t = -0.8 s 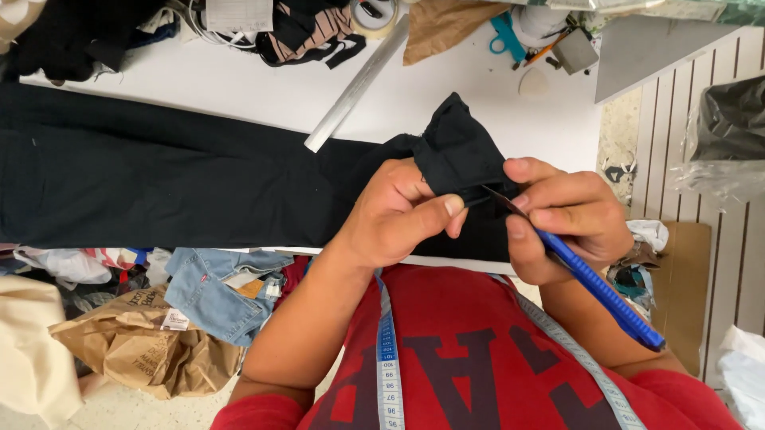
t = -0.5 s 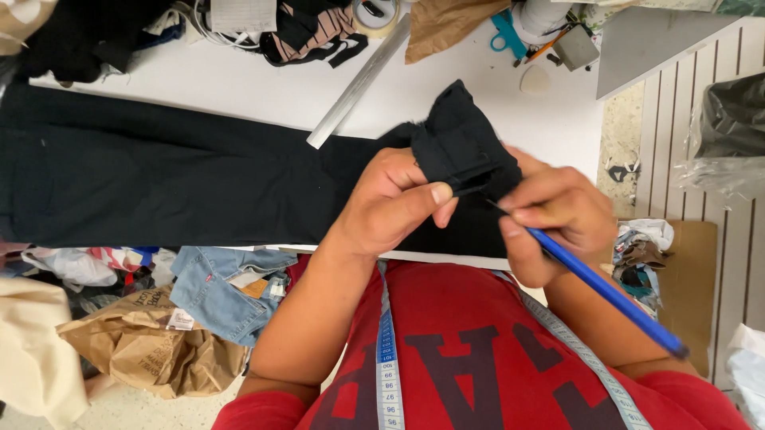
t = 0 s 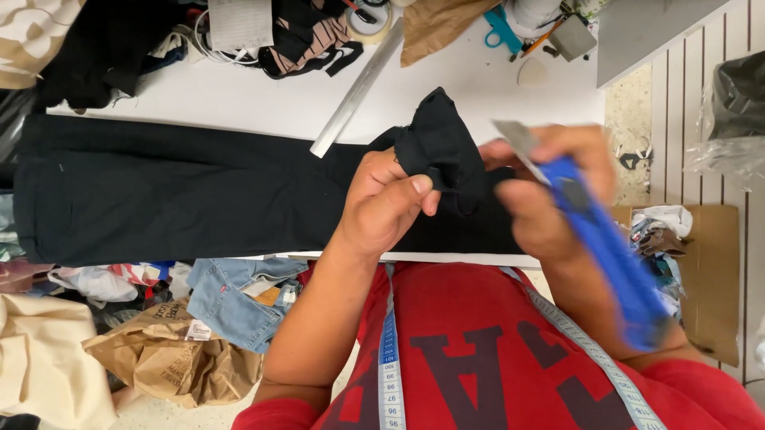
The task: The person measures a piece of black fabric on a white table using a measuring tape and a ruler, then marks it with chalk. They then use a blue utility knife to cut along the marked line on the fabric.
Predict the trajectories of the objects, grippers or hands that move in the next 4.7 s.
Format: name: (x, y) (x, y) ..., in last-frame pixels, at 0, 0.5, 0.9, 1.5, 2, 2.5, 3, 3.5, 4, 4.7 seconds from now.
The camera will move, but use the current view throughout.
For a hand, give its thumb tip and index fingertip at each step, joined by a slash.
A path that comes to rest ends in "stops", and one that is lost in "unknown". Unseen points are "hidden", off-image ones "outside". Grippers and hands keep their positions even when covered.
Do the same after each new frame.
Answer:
blue utility knife: (592, 236) (552, 227) (598, 277) (542, 241) (533, 233) (539, 246) (549, 250) (544, 259) (547, 212) (525, 214)
left hand: (428, 183)/(430, 206) (412, 184)/(418, 209) (430, 176)/(448, 203) (431, 179)/(444, 205) (438, 183)/(442, 214) (435, 194)/(439, 221) (430, 204)/(432, 234) (434, 207)/(434, 235) (429, 171)/(431, 200) (422, 172)/(433, 206)
right hand: (512, 192)/(530, 162) (462, 158)/(499, 159) (521, 231)/(504, 214) (474, 197)/(494, 185) (470, 192)/(488, 183) (470, 203)/(488, 206) (487, 214)/(511, 213) (486, 215)/(504, 216) (464, 157)/(489, 148) (459, 153)/(485, 154)

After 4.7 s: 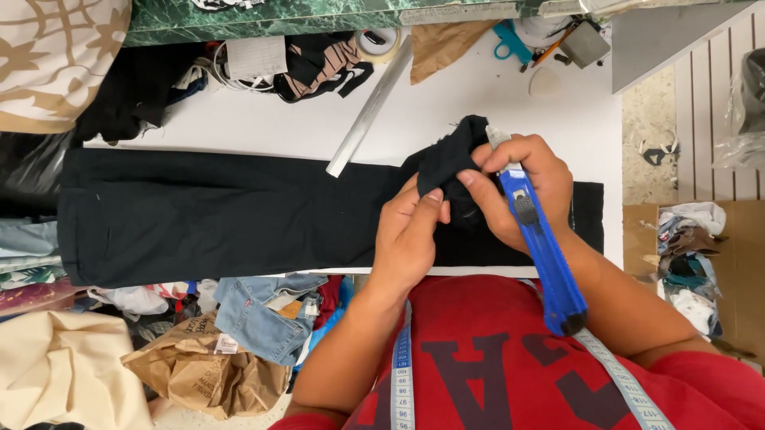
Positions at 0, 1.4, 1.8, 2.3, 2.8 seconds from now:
blue utility knife: (538, 234) (566, 287) (584, 285) (559, 280) (580, 248)
left hand: (433, 193)/(446, 227) (446, 228)/(453, 254) (444, 235)/(446, 259) (444, 223)/(448, 249) (424, 211)/(424, 233)
right hand: (469, 174)/(495, 174) (499, 237)/(508, 236) (529, 251)/(541, 245) (494, 228)/(507, 222) (513, 193)/(510, 177)

